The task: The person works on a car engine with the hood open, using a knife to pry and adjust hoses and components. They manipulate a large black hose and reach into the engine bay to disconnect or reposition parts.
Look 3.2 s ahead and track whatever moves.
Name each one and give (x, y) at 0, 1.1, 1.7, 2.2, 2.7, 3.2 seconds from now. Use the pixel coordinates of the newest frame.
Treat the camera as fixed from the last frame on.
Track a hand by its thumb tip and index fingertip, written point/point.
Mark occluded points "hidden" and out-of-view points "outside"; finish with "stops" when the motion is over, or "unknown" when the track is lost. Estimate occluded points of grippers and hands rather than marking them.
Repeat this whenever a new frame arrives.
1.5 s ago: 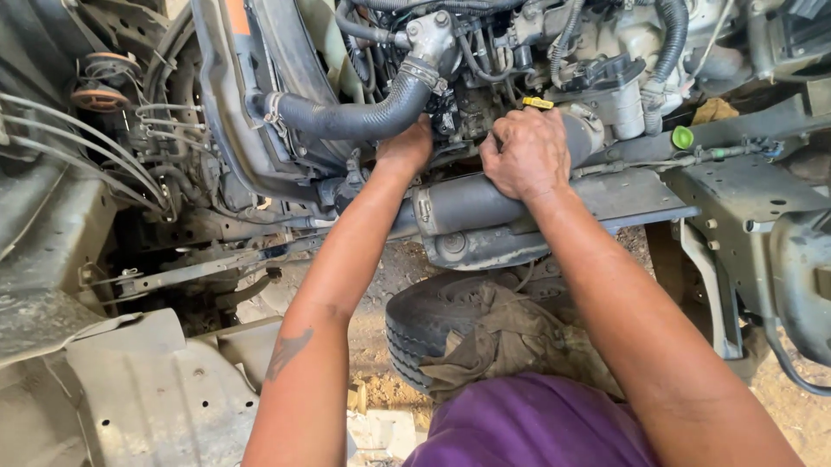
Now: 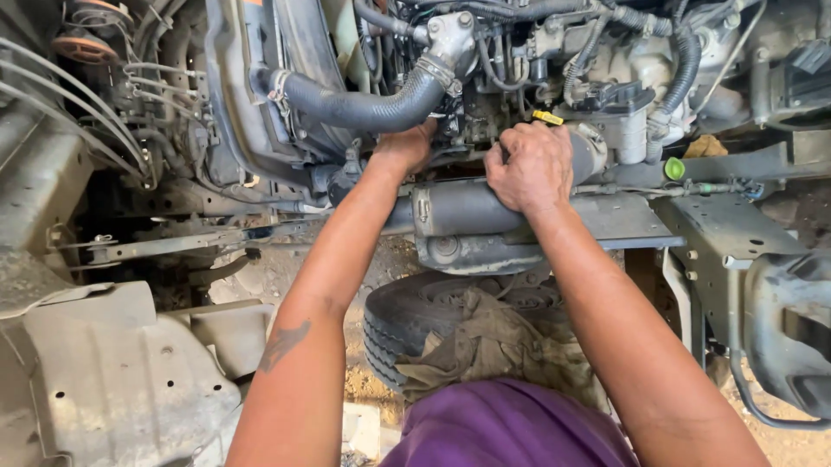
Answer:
left hand: (428, 132)/(431, 117) (427, 150)/(426, 138) (420, 155)/(427, 139) (424, 161)/(427, 151) (441, 134)/(433, 136) (430, 133)/(429, 127)

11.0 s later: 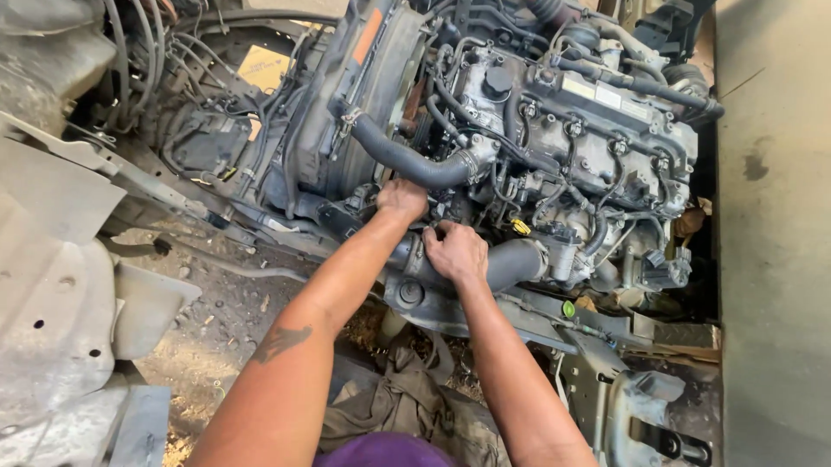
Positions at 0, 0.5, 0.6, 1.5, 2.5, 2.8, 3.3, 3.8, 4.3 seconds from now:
left hand: (422, 189)/(421, 191) (422, 193)/(422, 193) (422, 191)/(423, 193) (463, 212)/(454, 208) (455, 192)/(468, 197) (458, 194)/(471, 199) stops
right hand: (428, 230)/(436, 241) (428, 231)/(435, 241) (430, 233)/(436, 242) (477, 229)/(479, 234) (468, 219)/(474, 230) stops

